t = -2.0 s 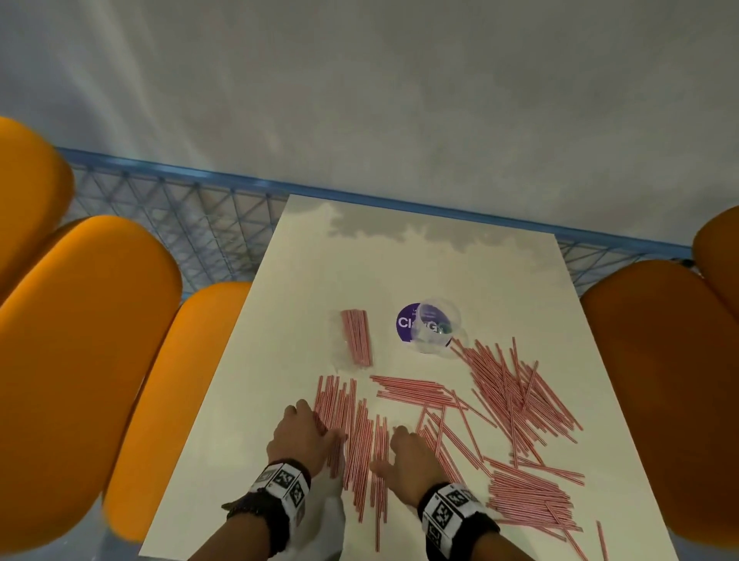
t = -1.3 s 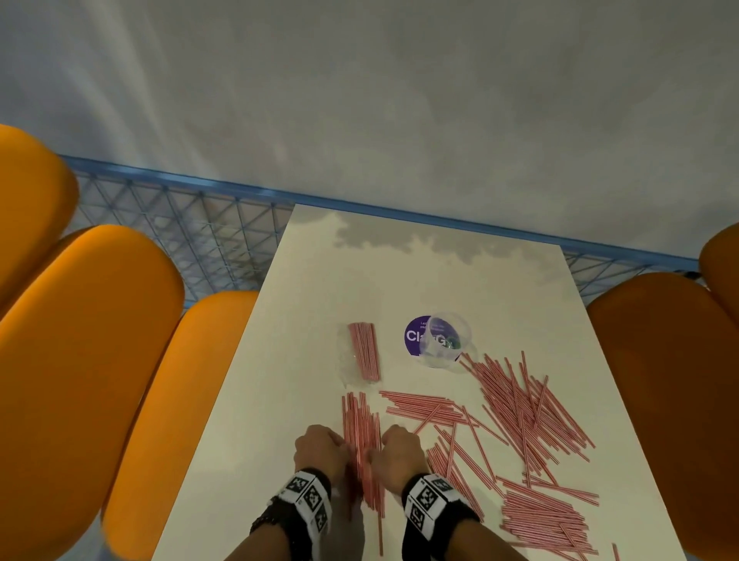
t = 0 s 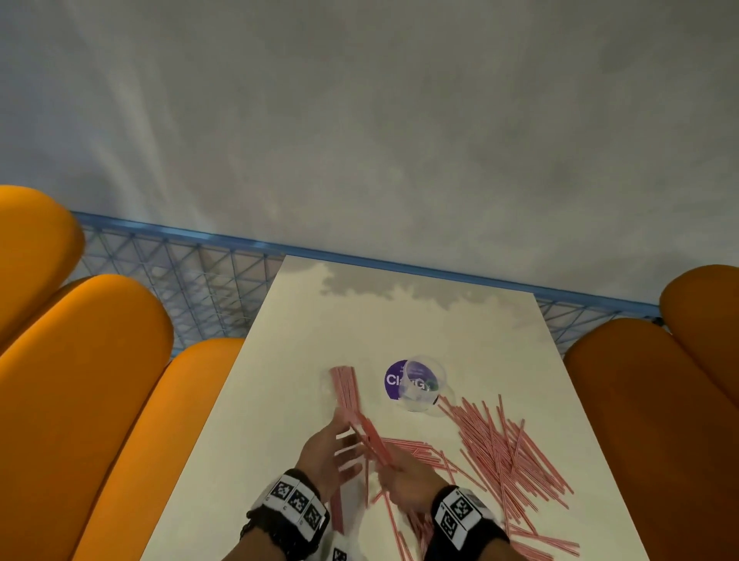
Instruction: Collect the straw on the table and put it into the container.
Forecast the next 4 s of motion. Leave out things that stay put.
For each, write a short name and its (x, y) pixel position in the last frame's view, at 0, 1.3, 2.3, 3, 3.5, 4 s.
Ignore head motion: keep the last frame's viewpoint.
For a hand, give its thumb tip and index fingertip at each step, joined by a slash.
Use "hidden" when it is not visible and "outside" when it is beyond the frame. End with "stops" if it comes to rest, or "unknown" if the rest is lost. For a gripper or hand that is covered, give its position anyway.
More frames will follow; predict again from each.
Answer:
bunch of red straws: (375, 442) (417, 398) (430, 429) (448, 369) (432, 382) (436, 378)
bunch of red straws: (416, 452) (416, 452) (416, 452) (416, 452) (416, 452) (395, 450)
left hand: (347, 409)/(361, 431) (355, 363)/(392, 388) (458, 476)/(462, 463) (445, 399)/(423, 359) (439, 400)/(412, 347) (341, 483)/(319, 492)
right hand: (373, 465)/(364, 458) (396, 390)/(408, 425) (414, 381)/(418, 429) (466, 339)/(474, 366) (449, 357)/(450, 360) (410, 471)/(397, 430)

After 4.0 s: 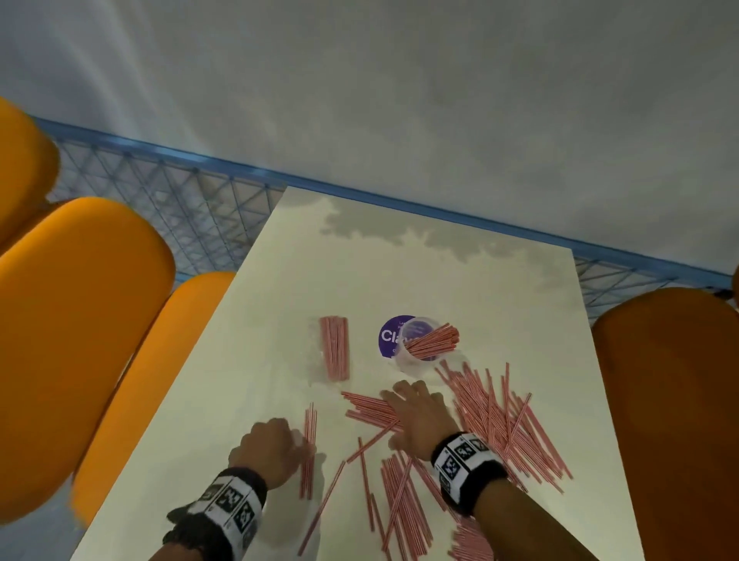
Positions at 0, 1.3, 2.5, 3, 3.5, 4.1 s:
bunch of red straws: (379, 412) (327, 406) (377, 407) (389, 412) (397, 413) (379, 394)
single red straw: hidden hidden (317, 393) (332, 403) (347, 429) (319, 400)
left hand: (314, 441)/(292, 446) (331, 414)/(325, 424) (307, 385)/(307, 391) (295, 449)/(316, 416) (290, 469)/(291, 462) (367, 433)/(358, 435)
right hand: (392, 436)/(384, 391) (333, 424)/(336, 413) (372, 411)/(380, 421) (383, 413)/(389, 427) (384, 415)/(397, 433) (362, 390)/(368, 418)

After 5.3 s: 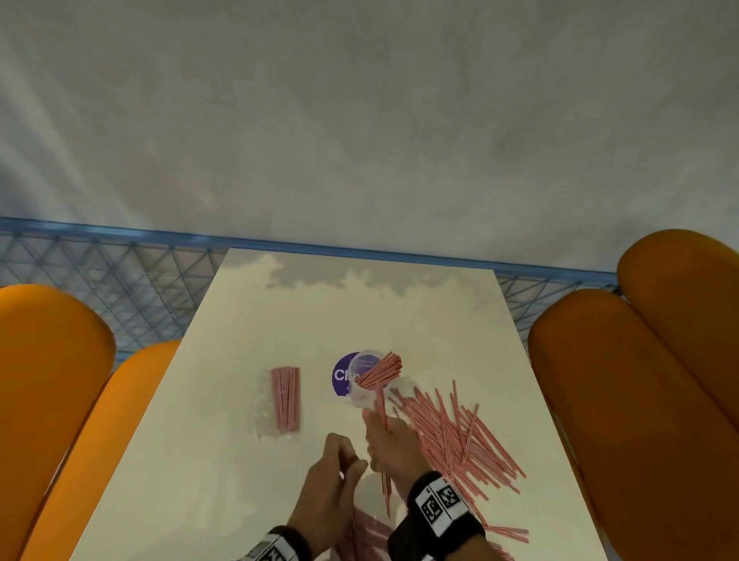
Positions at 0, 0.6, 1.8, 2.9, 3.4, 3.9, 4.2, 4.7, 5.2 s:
bunch of red straws: (383, 445) (382, 443) (384, 373) hidden hidden hidden hidden hidden hidden
bunch of red straws: (367, 537) (367, 537) (367, 537) (351, 531) (349, 516) (358, 483) (370, 456) (368, 466) (373, 473)
left hand: (361, 458)/(351, 465) (368, 416)/(395, 439) (382, 394)/(363, 346) (336, 521)/(326, 550) (334, 517)/(340, 517) (361, 508)/(366, 504) (365, 469)/(373, 468) (365, 411)/(389, 446) (335, 412)/(390, 430)
right hand: (367, 406)/(382, 424) (387, 371)/(393, 421) (397, 362)/(398, 361) (354, 516)/(366, 516) (347, 521)/(351, 516) (357, 484)/(362, 489) (368, 465)/(364, 468) (339, 488)/(351, 484) (368, 400)/(380, 451)

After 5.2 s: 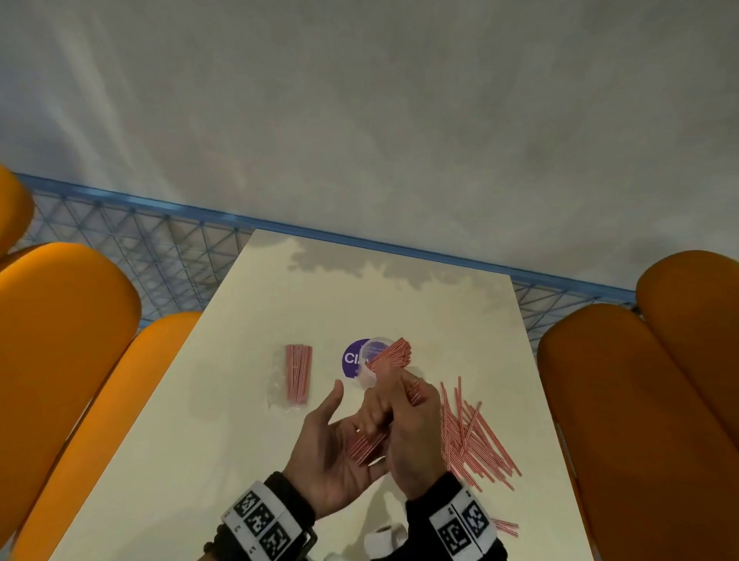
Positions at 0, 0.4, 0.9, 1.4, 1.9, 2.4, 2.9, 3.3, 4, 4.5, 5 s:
bunch of red straws: (379, 434) (382, 430) (395, 361) hidden hidden hidden hidden hidden hidden hidden hidden
bunch of red straws: (460, 539) (460, 539) (460, 539) (460, 539) (460, 539) (460, 539) (460, 539) (461, 543) (458, 542) (445, 548) (429, 533)
single red straw: (396, 465) (396, 465) (396, 465) (396, 465) (396, 465) (390, 476) (385, 481) hidden hidden hidden hidden
single red straw: outside outside outside outside outside outside outside (524, 554) (541, 523) hidden hidden
left hand: (346, 382)/(396, 405) (391, 457)/(372, 467) (394, 392)/(380, 379) (393, 381)/(383, 343) (407, 413)/(411, 409) (358, 483)/(367, 478) (334, 517)/(351, 495) (423, 552)/(438, 557) outside outside/(436, 556) outside/(415, 552)
right hand: (381, 365)/(386, 415) (394, 365)/(388, 422) (405, 340)/(414, 364) (379, 358)/(385, 343) (467, 430)/(467, 444) outside (512, 538)/(514, 545) outside (555, 543)/(543, 542) (458, 550)/(454, 541) outside/(439, 534)

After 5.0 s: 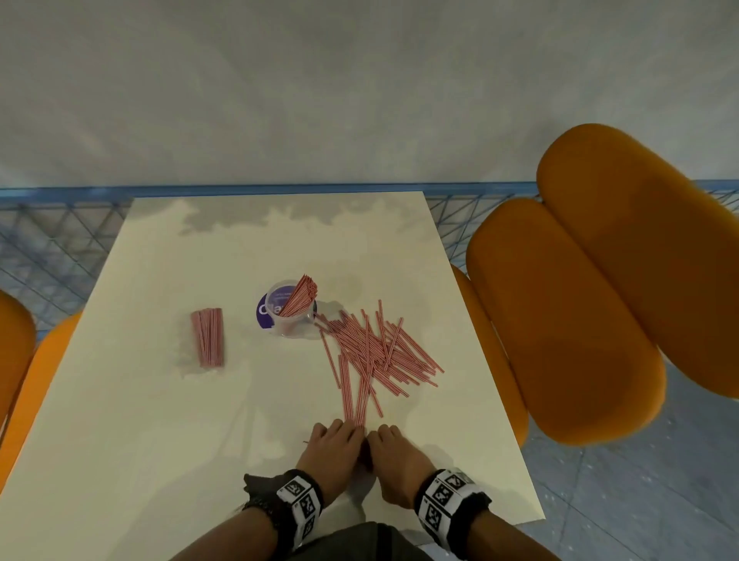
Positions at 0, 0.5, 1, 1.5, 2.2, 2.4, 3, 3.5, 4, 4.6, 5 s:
bunch of red straws: (365, 445) (360, 450) (360, 442) (358, 425) (326, 383) (293, 386) (280, 357) (288, 362) (306, 306) hidden hidden
left hand: (341, 494)/(353, 464) (358, 451)/(357, 433) (354, 441)/(353, 424) (334, 439)/(340, 420) (287, 383)/(271, 380) (252, 318)/(286, 353) (224, 314)/(292, 323) (275, 361)/(244, 385) (306, 323)/(281, 274) (304, 302)/(284, 270) (336, 350)/(324, 370)
right hand: (385, 464)/(373, 443) (374, 464)/(365, 437) (364, 449)/(362, 430) (357, 429)/(361, 427) (312, 371)/(340, 385) (292, 376)/(308, 389) (215, 278)/(247, 332) (262, 306)/(277, 343) (289, 265)/(301, 273) (384, 313)/(382, 321) (405, 348)/(416, 336)

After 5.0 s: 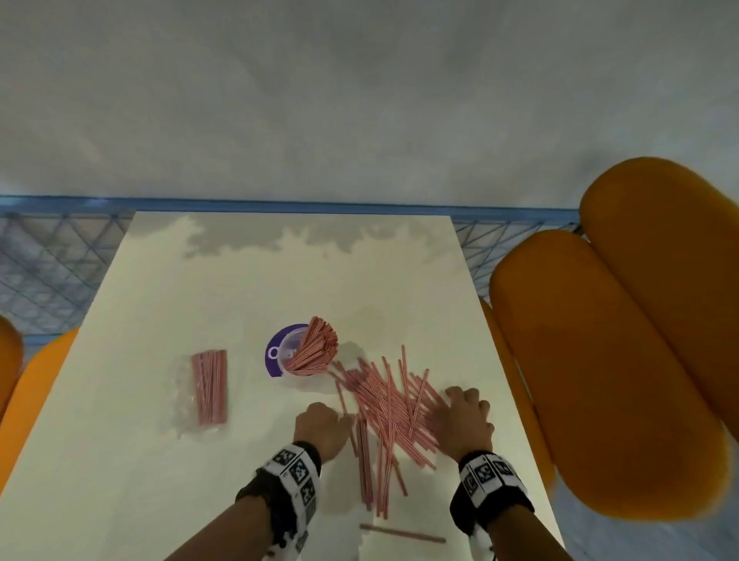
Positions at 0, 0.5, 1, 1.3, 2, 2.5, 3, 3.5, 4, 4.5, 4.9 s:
large bunch of red straws: (393, 411) (382, 403) (373, 402) (372, 398) (430, 369) (365, 404) (293, 394) (297, 401) (323, 414) (349, 394) (336, 366)
left hand: (355, 413)/(341, 438) (377, 415)/(379, 426) (382, 416)/(386, 426) (378, 410)/(383, 418) (374, 399)/(380, 403) (350, 328)/(362, 358) (264, 301)/(294, 339) (286, 325)/(292, 360) (302, 351)/(336, 379) (284, 373)/(317, 405) (287, 392)/(339, 410)
right hand: (433, 411)/(445, 394) (402, 398)/(398, 391) (374, 435)/(383, 412) (383, 417)/(384, 410) (416, 371)/(421, 389) (352, 416)/(353, 432) (349, 379)/(370, 404) (360, 377)/(393, 403) (300, 419)/(291, 426) (329, 335)/(347, 383) (317, 321)/(321, 370)

